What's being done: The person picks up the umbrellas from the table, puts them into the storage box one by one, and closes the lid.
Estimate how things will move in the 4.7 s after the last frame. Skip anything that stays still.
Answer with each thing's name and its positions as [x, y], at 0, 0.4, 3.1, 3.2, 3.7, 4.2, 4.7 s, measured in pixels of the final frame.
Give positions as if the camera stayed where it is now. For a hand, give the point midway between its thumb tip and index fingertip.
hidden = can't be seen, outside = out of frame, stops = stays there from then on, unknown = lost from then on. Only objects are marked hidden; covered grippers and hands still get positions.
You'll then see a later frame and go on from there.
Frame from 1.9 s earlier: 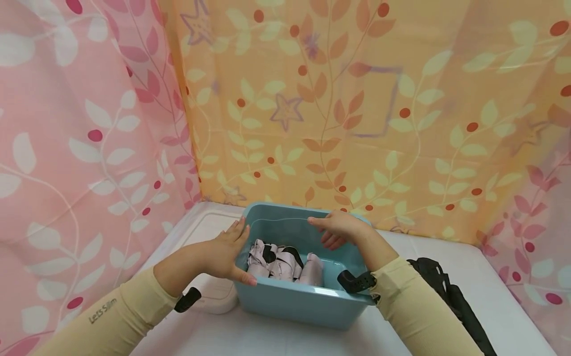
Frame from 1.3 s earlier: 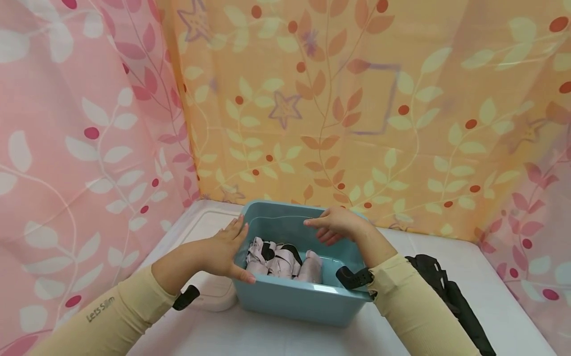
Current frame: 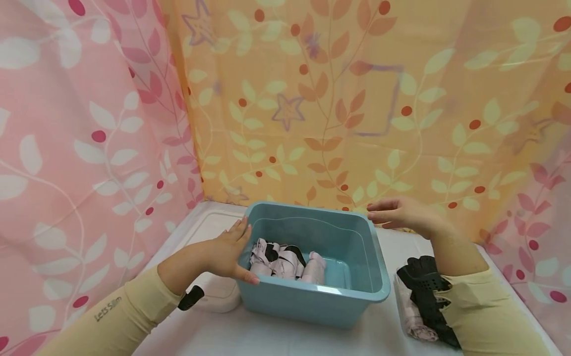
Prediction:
flat black folded umbrella: [473, 318] [473, 318] hidden hidden hidden [473, 246] [411, 215]
right hand: [368, 216] [429, 223] unknown

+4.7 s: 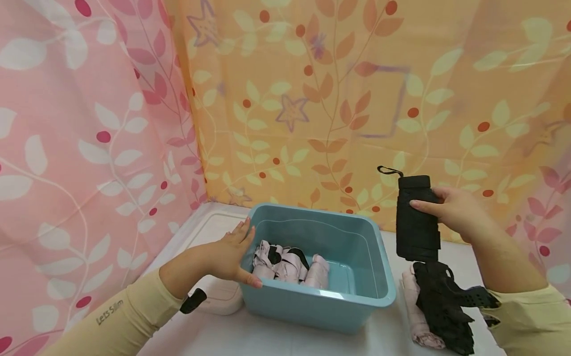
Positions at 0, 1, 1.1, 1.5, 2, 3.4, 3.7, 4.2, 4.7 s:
flat black folded umbrella: [418, 219] [328, 235] [327, 238] [309, 269] stops
right hand: [416, 202] [324, 223] [322, 226] [322, 225] [323, 226] [430, 247] [454, 278] [452, 297] unknown

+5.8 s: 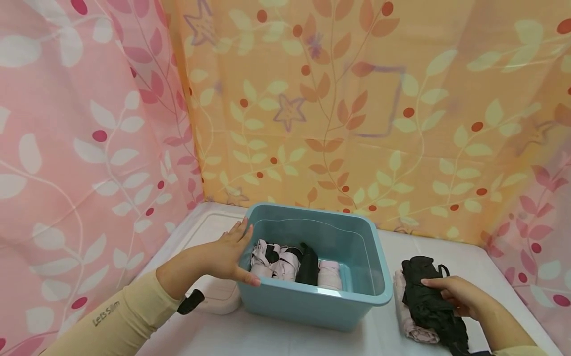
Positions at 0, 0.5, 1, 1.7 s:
loosely folded black umbrella: [432, 302] [431, 298] [431, 289] [390, 217]
right hand: [427, 291] [424, 287] [425, 275] [386, 209]

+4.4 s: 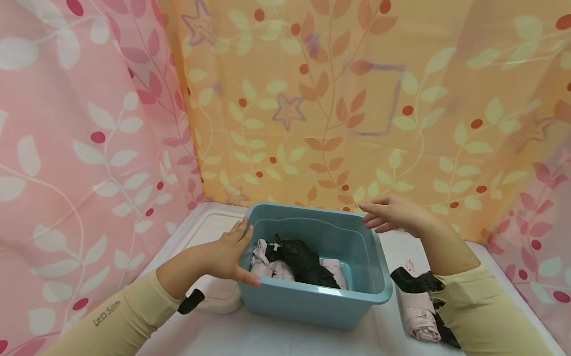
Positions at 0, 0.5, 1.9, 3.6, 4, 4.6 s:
black folded umbrella with loop: [445, 323] [445, 323] [445, 323] hidden hidden [413, 222]
right hand: [359, 211] [396, 214] [461, 291] unknown

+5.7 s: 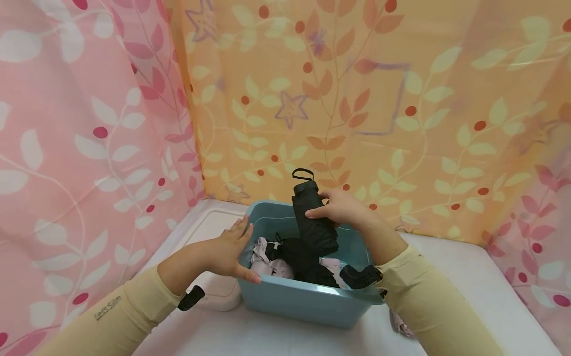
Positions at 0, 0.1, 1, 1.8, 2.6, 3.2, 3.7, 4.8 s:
black folded umbrella with loop: hidden [308, 221] [276, 256] stops
pink folded umbrella: [400, 323] [400, 323] [400, 323] [400, 323] [400, 323] [400, 323] [400, 323] [410, 305]

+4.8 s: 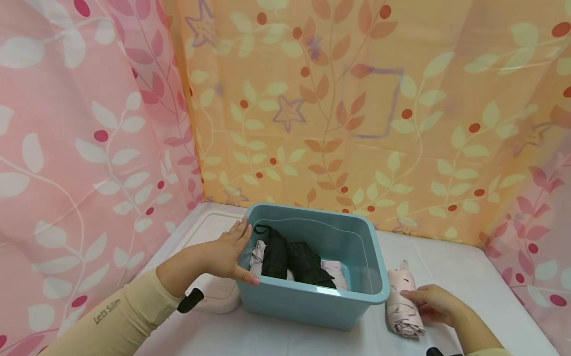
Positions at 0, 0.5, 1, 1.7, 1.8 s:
pink folded umbrella: [403, 302] [400, 301] [400, 303] [424, 244] [425, 235]
right hand: [406, 299] [400, 296] [395, 298] [422, 239] [422, 231]

